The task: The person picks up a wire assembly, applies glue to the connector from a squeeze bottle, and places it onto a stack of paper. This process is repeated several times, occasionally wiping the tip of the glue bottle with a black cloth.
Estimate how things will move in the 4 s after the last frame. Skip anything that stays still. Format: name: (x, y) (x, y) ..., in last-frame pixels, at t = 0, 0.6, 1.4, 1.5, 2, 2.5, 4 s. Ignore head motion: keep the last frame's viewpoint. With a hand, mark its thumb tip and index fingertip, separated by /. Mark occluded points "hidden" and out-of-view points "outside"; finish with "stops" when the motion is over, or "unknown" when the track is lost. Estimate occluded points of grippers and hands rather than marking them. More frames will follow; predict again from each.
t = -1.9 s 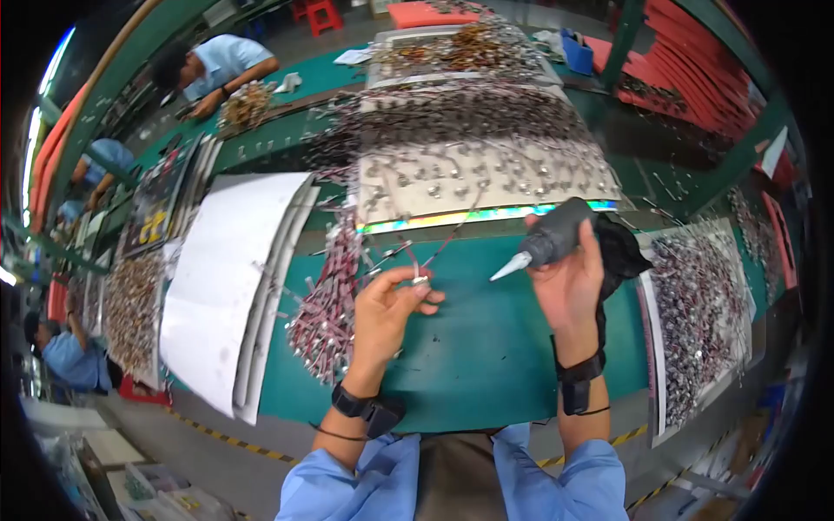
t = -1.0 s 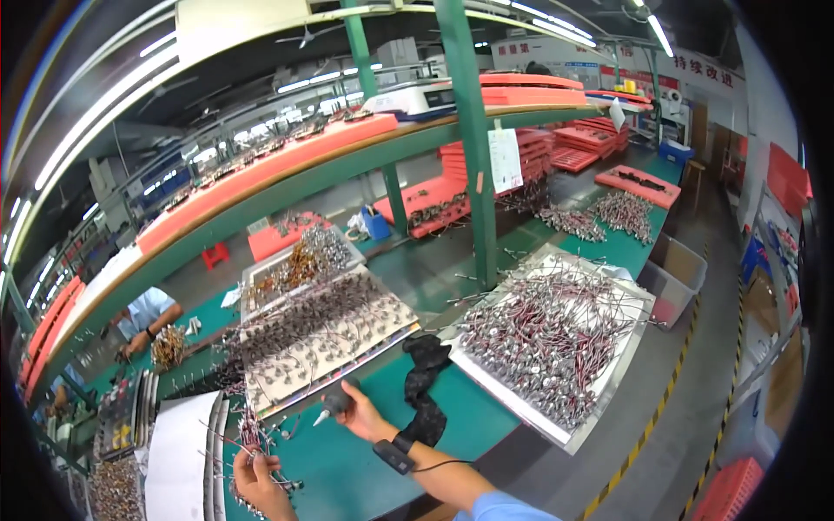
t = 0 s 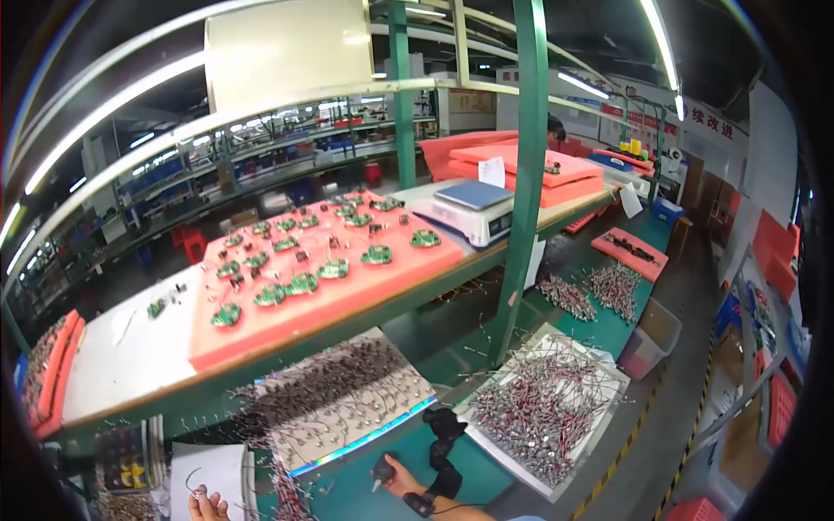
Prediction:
dark glue squeeze bottle: (383, 472) (401, 467) (374, 468) (372, 465) (383, 469) (377, 480) (394, 447)
black cloth: (443, 451) (443, 451) (443, 451) (443, 451) (443, 451) (443, 451) (367, 489)
red and black wire assembly with metal connector: (256, 515) outside (315, 488) (321, 483) (326, 488) (327, 491) (332, 494)
right hand: (389, 458)/(378, 464) (407, 453)/(393, 460) (384, 467)/(370, 449) (376, 469)/(368, 447) (387, 473)/(383, 450) (378, 486)/(376, 460) (403, 436)/(389, 433)

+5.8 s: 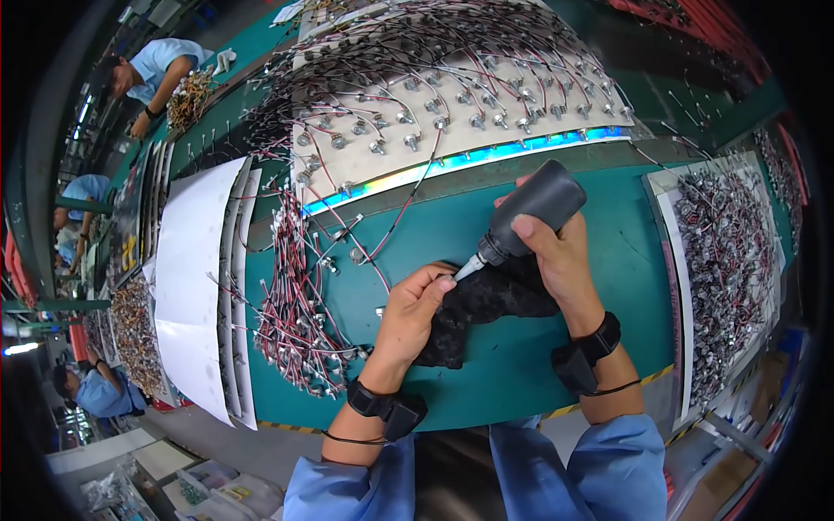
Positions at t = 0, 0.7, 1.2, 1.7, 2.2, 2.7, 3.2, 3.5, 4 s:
dark glue squeeze bottle: (530, 214) (517, 217) (572, 194) (566, 193) (641, 188) (644, 204) (513, 202) (540, 205) (491, 274)
black cloth: (480, 302) (489, 299) (474, 259) (469, 249) (542, 243) (639, 188) stops
red and black wire assembly with metal connector: (377, 270) (377, 270) (377, 270) (377, 270) (377, 270) (377, 270) (379, 271) (292, 264) (332, 248)
left hand: (449, 279)/(459, 279) (453, 285)/(446, 288) (418, 251)/(433, 246) (426, 253)/(437, 249) (537, 285)/(527, 262) (484, 335)/(494, 311) (395, 307)/(382, 301) (321, 306)/(318, 293) (350, 294)/(347, 272)
right hand: (521, 220)/(519, 185) (540, 186)/(520, 202) (611, 175)/(560, 167) (606, 177)/(561, 168) (672, 180)/(643, 165) (692, 189)/(654, 170) (543, 178)/(515, 179) (577, 186)/(539, 177) (497, 315)/(510, 204)

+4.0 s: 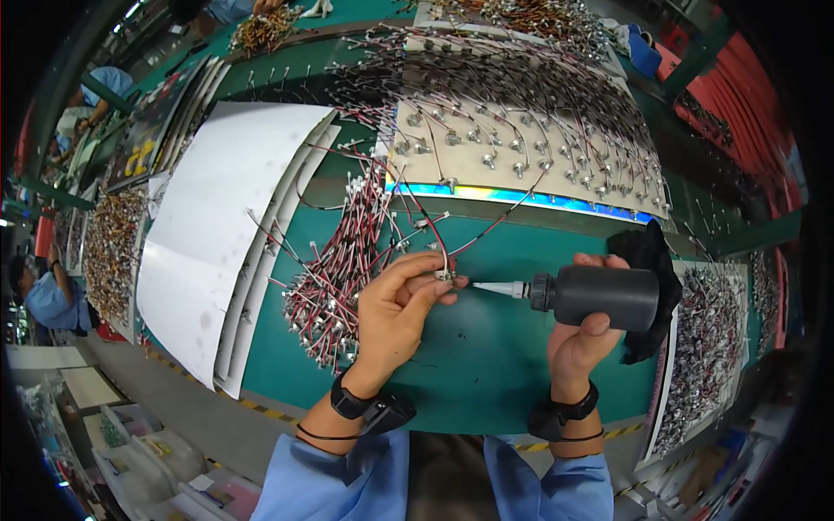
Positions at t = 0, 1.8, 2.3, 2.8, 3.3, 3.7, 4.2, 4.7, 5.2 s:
dark glue squeeze bottle: (593, 297) (588, 326) (588, 326) (587, 328) (588, 327) (591, 325) (588, 317) (595, 248) (581, 253)
red and black wire assembly with metal connector: (435, 233) (457, 252) (457, 252) (458, 252) (458, 252) (456, 252) (457, 250) (402, 227) (169, 128)
left hand: (441, 282)/(443, 261) (461, 304)/(467, 283) unknown
right hand: (608, 325)/(607, 251) (572, 372)/(606, 286) (571, 374)/(606, 288) (564, 378)/(605, 288) (562, 371)/(602, 286) (571, 367)/(603, 285) (572, 347)/(603, 274) (616, 241)/(596, 230) (603, 242)/(584, 232)

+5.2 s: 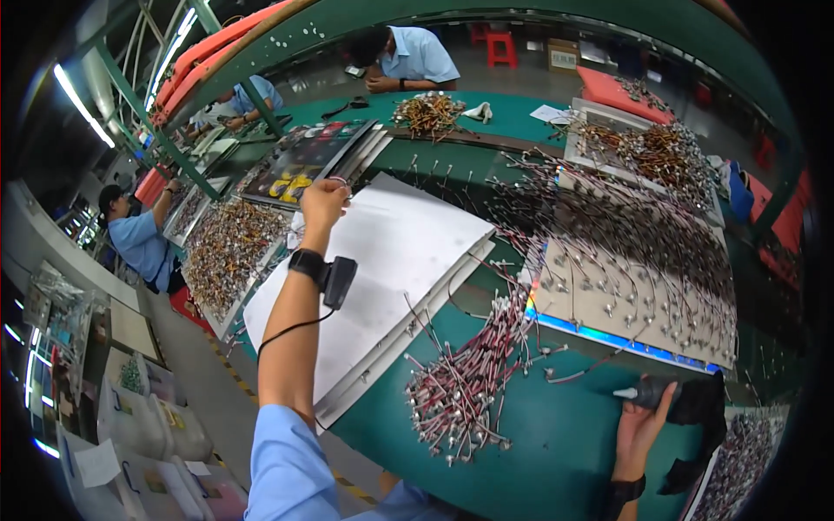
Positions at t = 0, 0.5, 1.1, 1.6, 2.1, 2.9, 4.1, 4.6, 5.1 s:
dark glue squeeze bottle: (654, 395) (660, 396) (646, 384) (649, 387) (668, 400) (650, 439) stops
red and black wire assembly with metal connector: (339, 181) (363, 191) (370, 195) stops
red and black wire assembly with metal connector: (586, 371) (586, 371) (586, 371) (585, 362) (568, 338) (578, 365) stops
left hand: (347, 190)/(347, 191) (387, 197)/(379, 201) (429, 258)/(431, 243) (547, 373)/(550, 363) (553, 388)/(562, 376) (560, 418)/(569, 401) stops
right hand: (673, 388)/(661, 377) (675, 390)/(666, 374) (669, 378)/(655, 373) (669, 378)/(653, 381) (689, 401)/(675, 382) (644, 460)/(671, 408) (633, 462)/(670, 411) stops

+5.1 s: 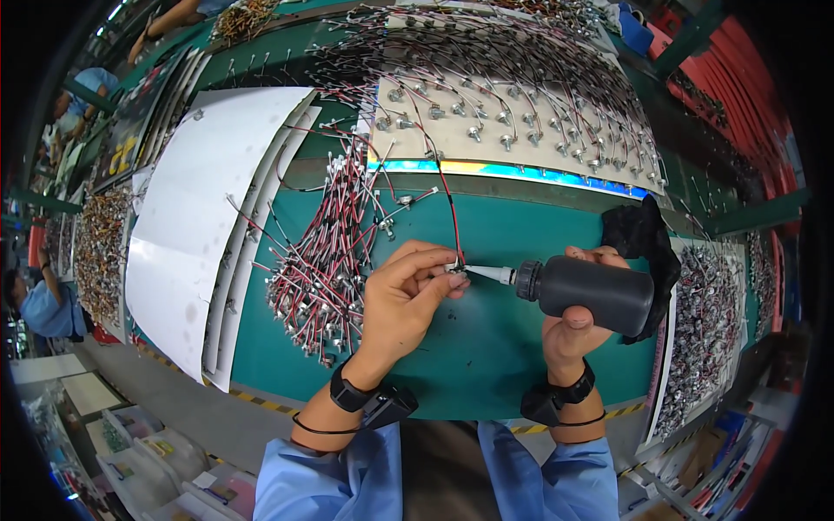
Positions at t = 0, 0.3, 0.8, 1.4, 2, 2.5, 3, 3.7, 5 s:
dark glue squeeze bottle: (586, 292) (587, 293) (584, 228) (565, 225) (568, 229) (560, 217) (565, 218) stops
red and black wire assembly with metal connector: (452, 210) (453, 211) (448, 203) (141, 140) (172, 144) stops
left hand: (454, 278)/(456, 257) (452, 279)/(457, 259) (451, 275)/(451, 253) (161, 142)/(159, 135) (197, 139)/(190, 140) (279, 198)/(273, 178) (372, 225)/(367, 215) (342, 279)/(336, 265) (399, 226)/(384, 196)
right hand: (571, 325)/(605, 247) (572, 324)/(605, 246) (597, 230)/(589, 210) (592, 217)/(571, 214) (592, 218)/(572, 210) (590, 205)/(570, 204) (591, 206)/(572, 211) (594, 206)/(577, 209) (599, 205)/(581, 207)

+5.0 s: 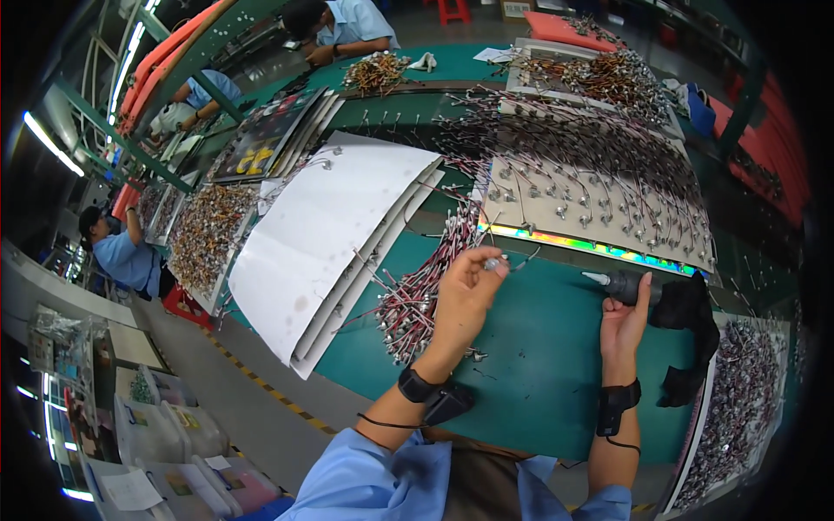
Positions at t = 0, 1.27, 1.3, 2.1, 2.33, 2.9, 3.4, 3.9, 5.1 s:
dark glue squeeze bottle: (627, 288) (637, 292) (638, 293) (616, 327) (616, 328) (616, 327) (616, 327) (618, 326) (632, 316)
red and black wire assembly with metal connector: (520, 263) (499, 251) (504, 252) (520, 279) stops
left hand: (498, 271)/(490, 248) (497, 291)/(497, 276) (500, 291)/(500, 277) (521, 317)/(524, 304) stops
right hand: (651, 277)/(636, 279) (660, 283)/(642, 275) (661, 284)/(643, 276) (608, 344)/(632, 297) (606, 345)/(633, 298) (602, 345)/(635, 299) (603, 341)/(631, 300) (605, 340)/(635, 297) (643, 320)/(641, 289)

